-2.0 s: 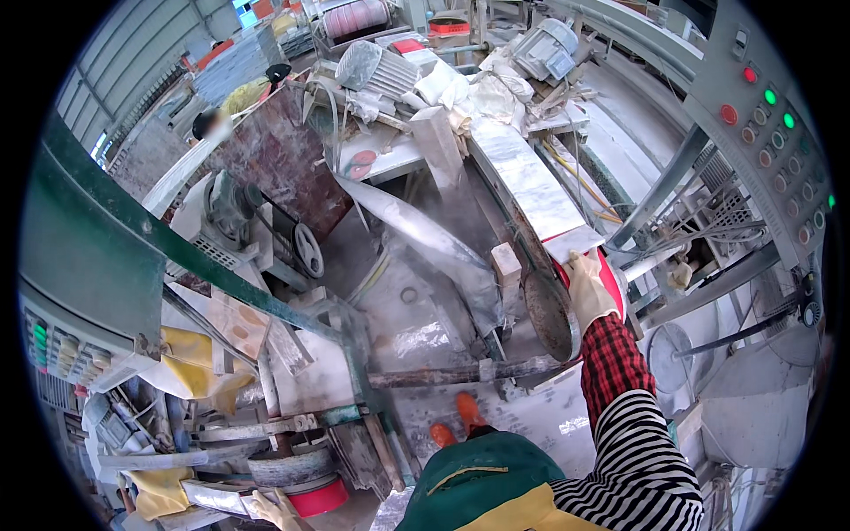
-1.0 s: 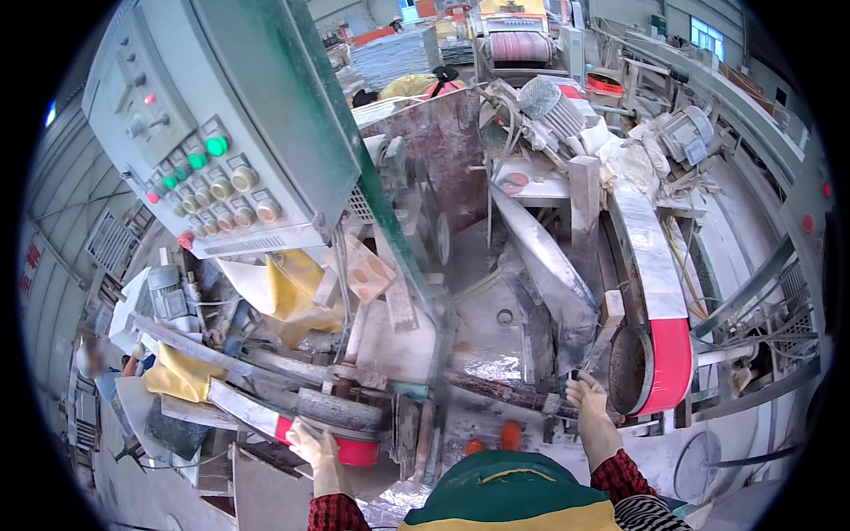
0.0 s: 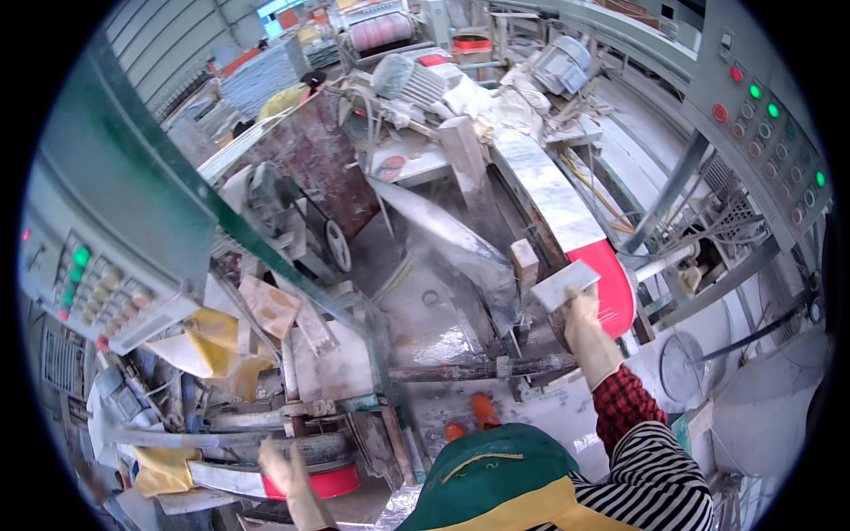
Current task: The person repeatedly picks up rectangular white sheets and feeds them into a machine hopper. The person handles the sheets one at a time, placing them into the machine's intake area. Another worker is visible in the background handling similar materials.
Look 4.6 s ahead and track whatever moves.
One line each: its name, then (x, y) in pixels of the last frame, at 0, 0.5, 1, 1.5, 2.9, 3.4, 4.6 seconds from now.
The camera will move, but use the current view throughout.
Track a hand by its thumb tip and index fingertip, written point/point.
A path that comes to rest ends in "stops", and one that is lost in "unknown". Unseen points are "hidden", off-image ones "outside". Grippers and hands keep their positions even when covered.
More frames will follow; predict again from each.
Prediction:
white rectangular marble tile: (564, 284) (597, 252) (596, 257) (582, 242) stops
left hand: (296, 446)/(269, 435) (280, 478)/(258, 481) (303, 478)/(271, 482) (266, 464)/(243, 470) (276, 466)/(258, 469) (280, 464)/(262, 468) (291, 465)/(276, 467)
right hand: (568, 289)/(583, 272) (602, 257)/(606, 249) (610, 266)/(610, 258) (568, 359)/(569, 356) (537, 373)/(537, 366) (536, 375)/(536, 365) (535, 379)/(529, 371)

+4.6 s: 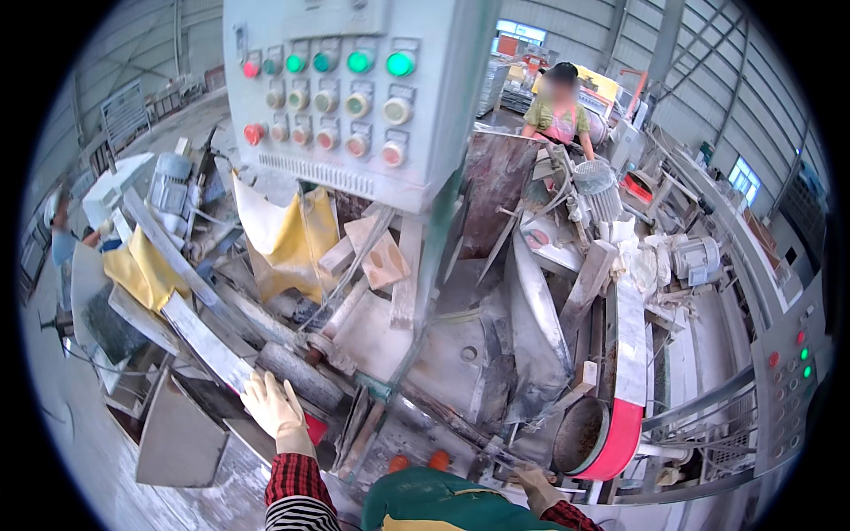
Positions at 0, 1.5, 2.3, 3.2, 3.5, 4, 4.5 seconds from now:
white rectangular marble tile: (259, 392) (645, 412) (636, 404) (631, 395) stops
left hand: (284, 385)/(268, 374) (291, 379)/(272, 351) (293, 404)/(271, 384) (265, 371)/(244, 360) (266, 370)/(246, 360) (271, 375)/(251, 363) (275, 377)/(255, 366)
right hand: (514, 470)/(511, 462) (605, 419)/(625, 425) (626, 420)/(627, 415) (536, 479)/(538, 471) (506, 460)/(502, 449) (517, 487)/(518, 480) (508, 478)/(507, 470)

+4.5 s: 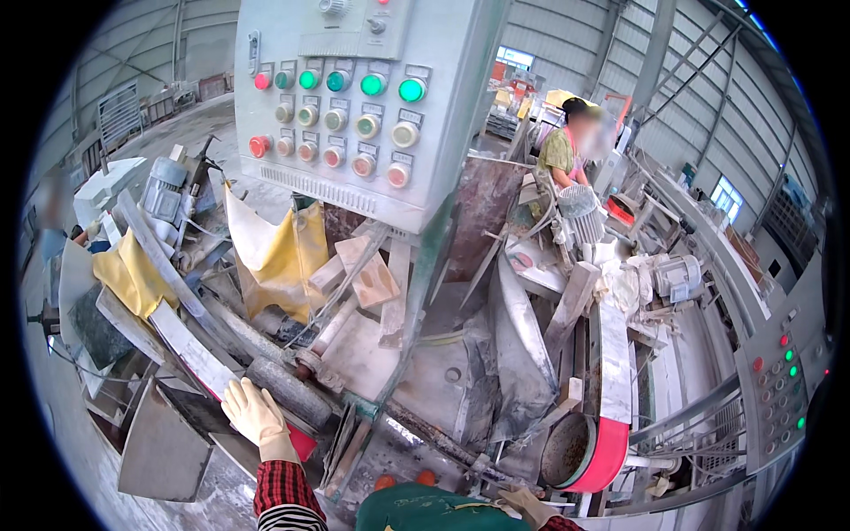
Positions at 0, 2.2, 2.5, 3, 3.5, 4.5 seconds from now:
white rectangular marble tile: (234, 389) (260, 399) (415, 381) (562, 417) (613, 416) (615, 410)
left hand: (263, 392)/(243, 380) (271, 389)/(264, 378) (415, 408)/(418, 376) (308, 399)/(298, 378) (251, 410)/(234, 388) (259, 386)/(222, 367)
right hand: (496, 493)/(495, 485) (487, 482)/(485, 479) (445, 418)/(443, 400) (548, 424)/(565, 414) (604, 423)/(617, 422) (556, 448)/(560, 441)

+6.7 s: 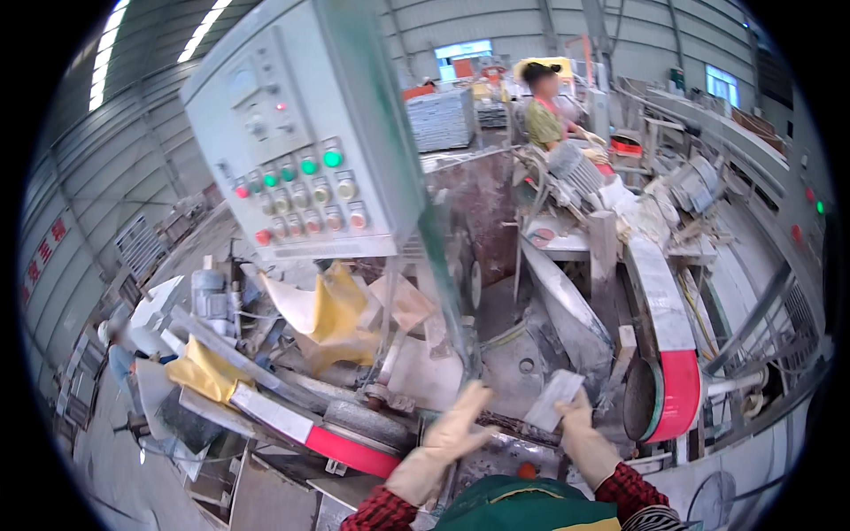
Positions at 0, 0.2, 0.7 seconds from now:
white rectangular marble tile: (554, 400) (644, 382) (681, 356)
left hand: (492, 425)/(485, 390) (361, 442)/(339, 420) (355, 448)/(329, 429)
right hand: (555, 404)/(564, 382) (632, 389)/(651, 373) (674, 365)/(690, 361)

